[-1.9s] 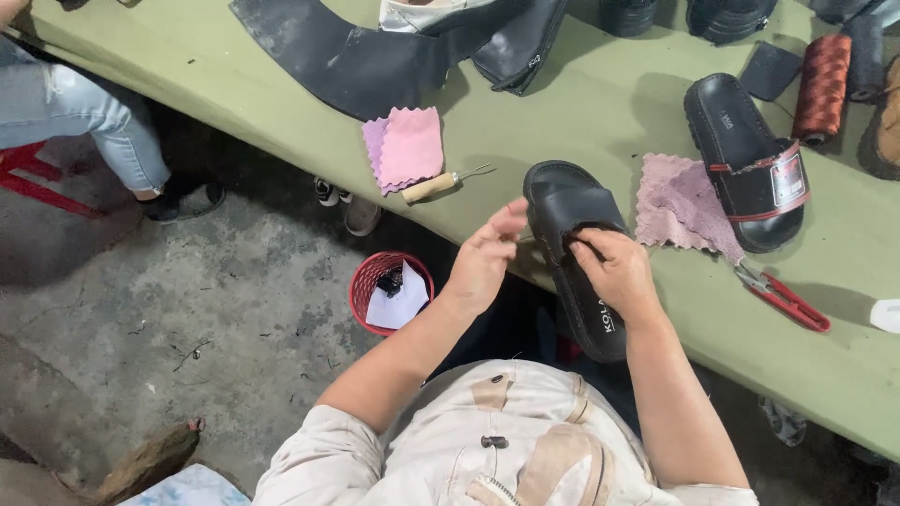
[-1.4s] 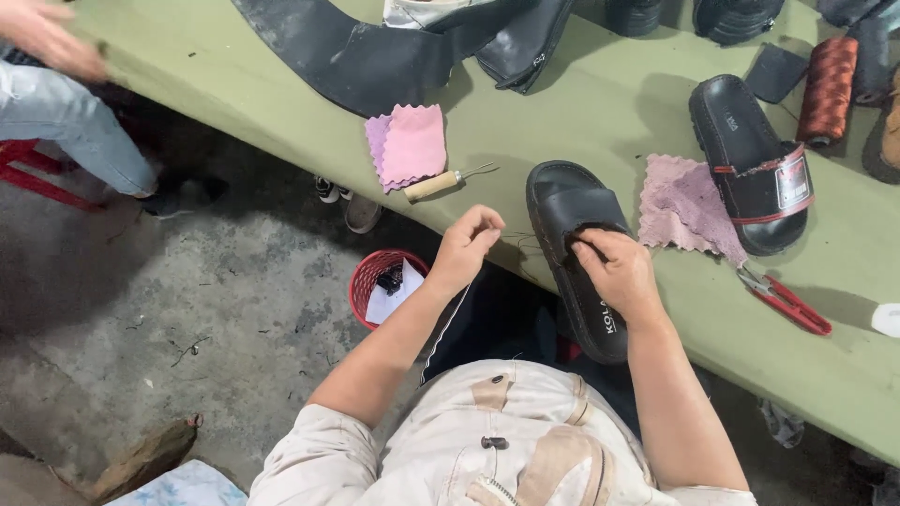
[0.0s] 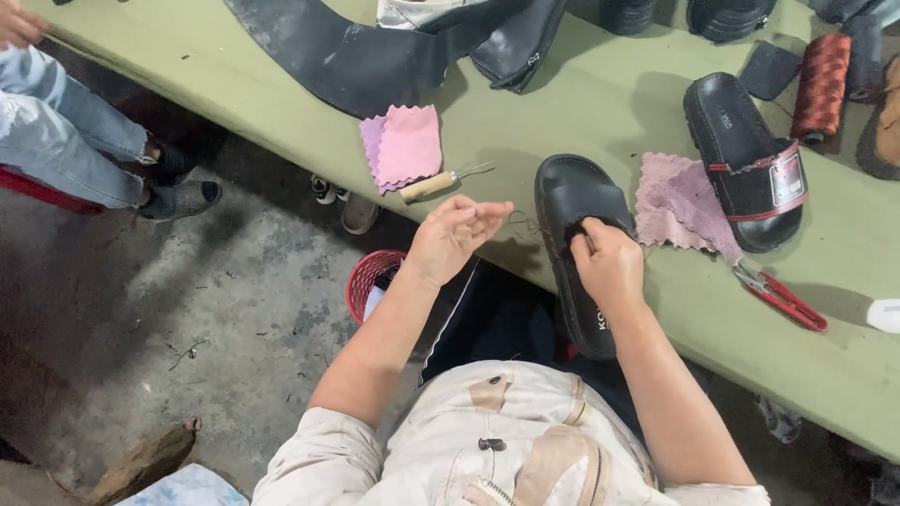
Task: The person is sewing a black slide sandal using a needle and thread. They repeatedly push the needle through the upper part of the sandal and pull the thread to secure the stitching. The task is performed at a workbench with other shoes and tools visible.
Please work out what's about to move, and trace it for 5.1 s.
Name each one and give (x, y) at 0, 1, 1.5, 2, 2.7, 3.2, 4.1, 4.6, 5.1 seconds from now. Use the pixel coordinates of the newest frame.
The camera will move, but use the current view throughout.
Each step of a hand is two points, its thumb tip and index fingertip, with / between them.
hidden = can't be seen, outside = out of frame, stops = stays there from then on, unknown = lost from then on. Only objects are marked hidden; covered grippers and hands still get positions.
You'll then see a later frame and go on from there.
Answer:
thin dark sewing thread: (523, 221) (530, 230) (573, 254) (554, 254) (584, 251) (577, 258) (538, 250) (559, 254) (536, 240)
left hand: (478, 208)/(480, 211) (499, 212)/(503, 221) (511, 215)/(507, 224) (511, 232)/(513, 217) (522, 235)/(529, 200) (529, 240)/(531, 223) (515, 236)/(524, 214) (508, 222)/(521, 212) (509, 220)/(525, 208)
right hand: (582, 235)/(583, 234) (575, 252)/(576, 258) (615, 242)/(611, 255) (573, 278)/(585, 260) (607, 262)/(609, 260) (615, 249)/(610, 253) (549, 285)/(568, 256) (584, 275)/(603, 273) (570, 244)/(578, 265)

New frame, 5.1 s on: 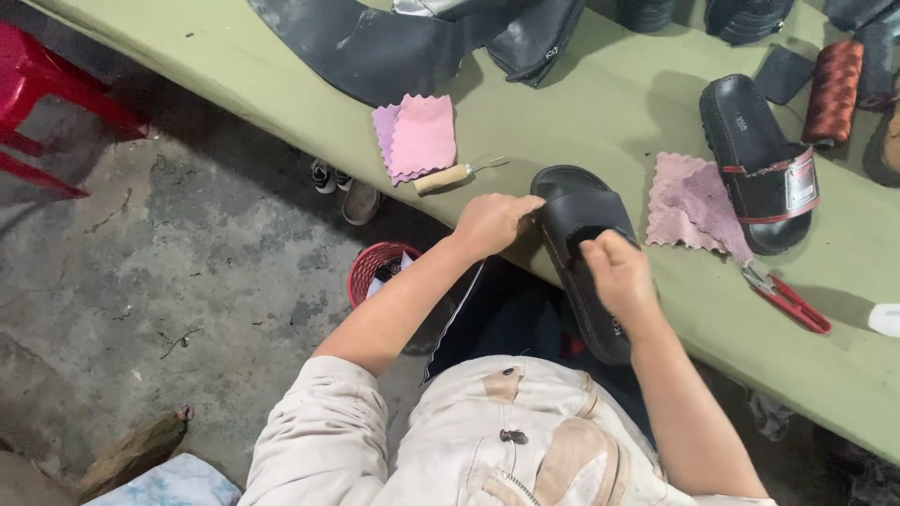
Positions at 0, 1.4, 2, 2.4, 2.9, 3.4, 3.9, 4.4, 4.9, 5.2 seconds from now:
wooden-handled sewing awl: (451, 176) (463, 187) (491, 240) (490, 240) (493, 245) (500, 241) (505, 228) (505, 226) (517, 222) (513, 218)
thin dark sewing thread: (551, 236) (540, 254) (540, 254) (540, 254) (540, 254) (540, 254) (540, 254) (540, 254) (540, 254) (598, 253)
left hand: (524, 215)/(540, 204) (464, 180)/(463, 181) (499, 248)/(494, 236) (495, 250)/(490, 235) (499, 253)/(495, 239) (507, 249)/(504, 234) (514, 233)/(510, 224) (519, 232)/(509, 230) (526, 229)/(529, 217) (529, 229)/(531, 214)
right hand: (586, 242)/(593, 263) (570, 266)/(591, 244) (571, 268)/(588, 244) (564, 272)/(583, 246) (563, 273)/(578, 256) (563, 270)/(574, 260) (562, 269)/(573, 261) (565, 268)/(573, 259) (570, 266)/(578, 251) (618, 276)/(618, 253)

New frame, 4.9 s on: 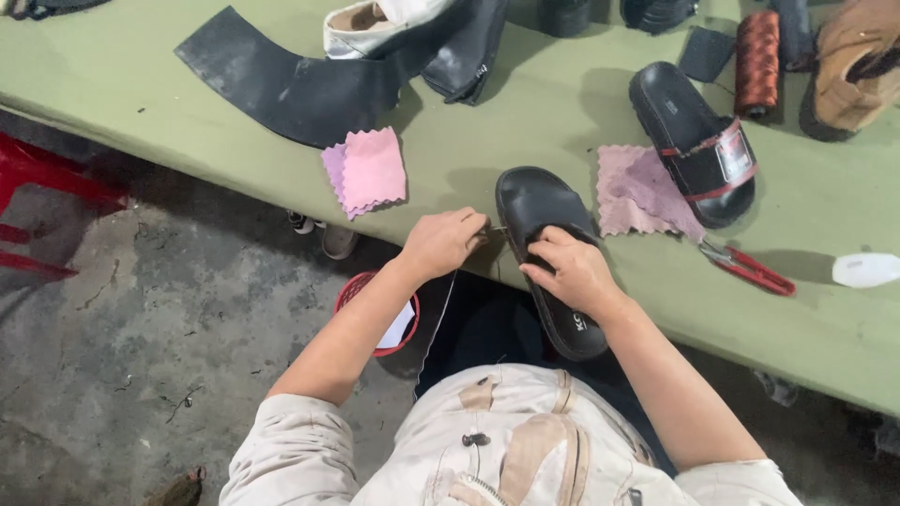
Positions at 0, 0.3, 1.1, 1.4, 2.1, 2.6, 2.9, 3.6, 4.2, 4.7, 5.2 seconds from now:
thin dark sewing thread: (499, 256) (548, 252) (553, 257) (553, 257) (537, 251) (603, 239) (543, 262) (528, 253) (583, 194) (584, 195) (591, 198)
left hand: (479, 240)/(481, 227) (483, 239)/(480, 224) (547, 253)/(546, 248) (537, 249)/(532, 256) (536, 251)/(527, 266) (535, 259)/(524, 267) (539, 260)/(527, 268) (532, 261)/(526, 267) (494, 232)/(492, 233) (490, 230)/(486, 236) (497, 235)/(489, 235)
right hand: (524, 269)/(529, 252) (570, 270)/(566, 249) (562, 265)/(563, 262) (583, 269)/(569, 269) (543, 247)/(536, 230) (667, 223)/(663, 222) (564, 285)/(550, 256) (532, 247)/(527, 239) (541, 242)/(539, 250) (541, 236)/(544, 248) (555, 254)/(548, 234)

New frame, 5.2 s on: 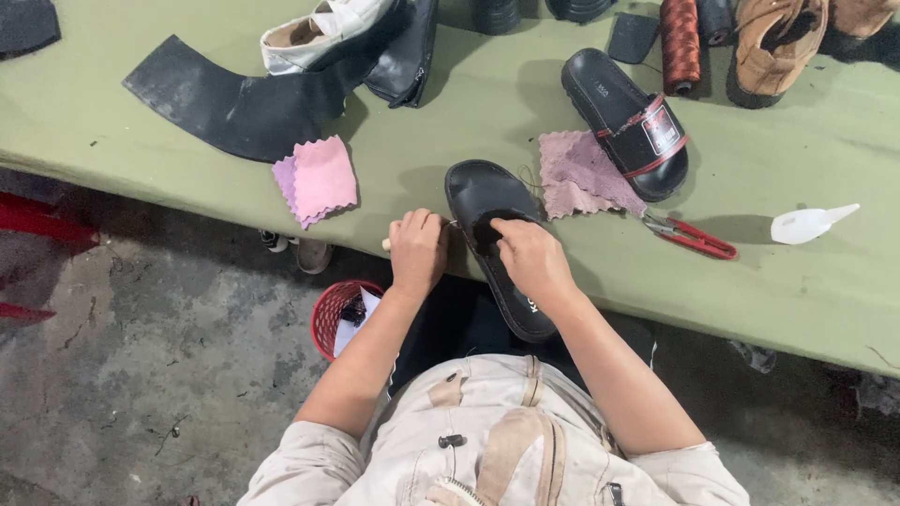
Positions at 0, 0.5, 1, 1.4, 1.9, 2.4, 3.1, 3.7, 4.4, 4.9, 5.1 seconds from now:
left hand: (447, 228)/(439, 229) (447, 229)/(442, 225) (447, 229)/(444, 226) (447, 229)/(443, 227) (445, 228)/(440, 228) (446, 231)/(442, 229) (464, 186)/(471, 183) (436, 243)/(428, 227) stops
right hand: (502, 241)/(493, 222) (496, 246)/(476, 233) (491, 244)/(483, 245) (493, 244)/(488, 244) (497, 250)/(486, 245) (492, 247)/(486, 242) (508, 259)/(489, 241) (495, 244)/(492, 239) (497, 254)/(493, 247) (502, 252)/(496, 240) (498, 247)/(489, 235)

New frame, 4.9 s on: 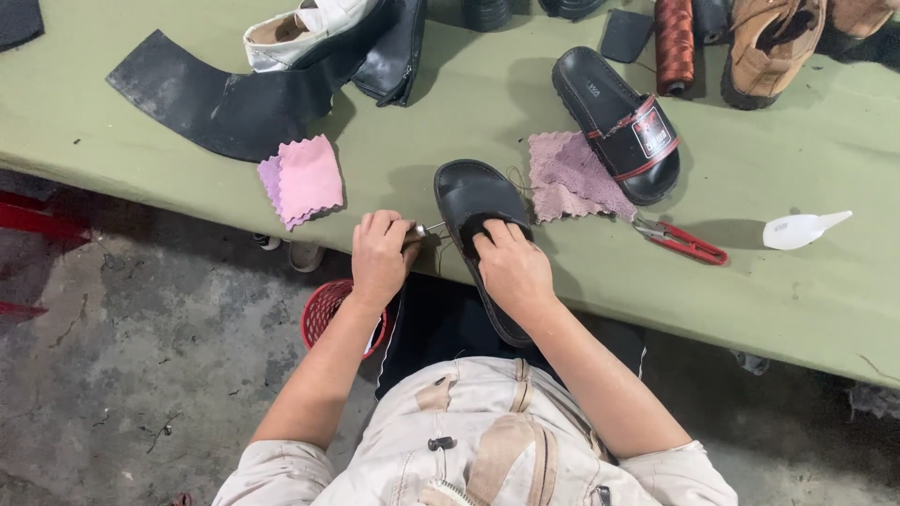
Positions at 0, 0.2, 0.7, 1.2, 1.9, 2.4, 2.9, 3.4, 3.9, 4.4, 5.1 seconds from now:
wooden-handled sewing awl: (408, 236) (408, 234) (405, 235) (395, 249) stops
thin dark sewing thread: (519, 183) (519, 184) (519, 185) (516, 185) (489, 281) (573, 275) (563, 235) (557, 239) (579, 234) stops
left hand: (417, 244)/(409, 230) (416, 241)/(408, 228) (415, 246)/(409, 226) (448, 271)/(443, 265) (472, 289)/(476, 282) (477, 266)/(481, 267) (467, 259)/(465, 257) (470, 259)/(462, 260) (448, 184)/(459, 182) (459, 193)/(469, 188) (451, 190)/(466, 189)
right hand: (486, 255)/(480, 242) (483, 249)/(473, 237) (491, 258)/(478, 243) (481, 249)/(478, 228) (499, 279)/(520, 282) (627, 272)/(638, 270) (617, 250)/(627, 223) (491, 265)/(472, 245) (478, 248)/(470, 243) stops

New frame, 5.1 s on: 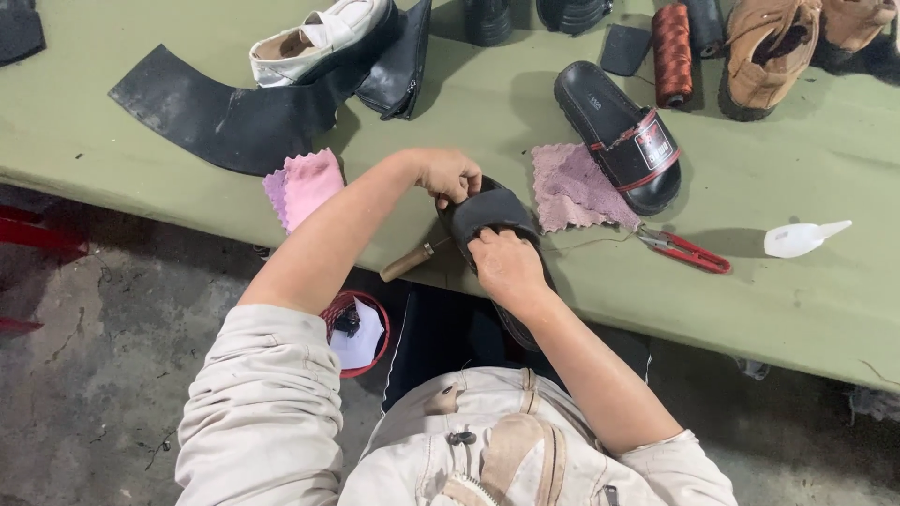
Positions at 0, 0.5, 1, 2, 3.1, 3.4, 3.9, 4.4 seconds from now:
thin dark sewing thread: (586, 243) (587, 242) (589, 243) (589, 240) (594, 242) (592, 242) (453, 199) (398, 171)
left hand: (459, 201)/(472, 200) (461, 205)/(475, 194) (461, 213)/(474, 199) (458, 209)/(468, 200) (462, 212)/(467, 201) (452, 206)/(465, 203) (450, 204)/(451, 197) (370, 145)/(365, 133)
right hand: (484, 257)/(481, 255) (482, 254)/(482, 257) (480, 252)/(481, 260) (479, 252)/(481, 258) (485, 252)/(484, 249) (498, 262)/(489, 253) (505, 269)/(493, 248) (495, 272)/(484, 260)

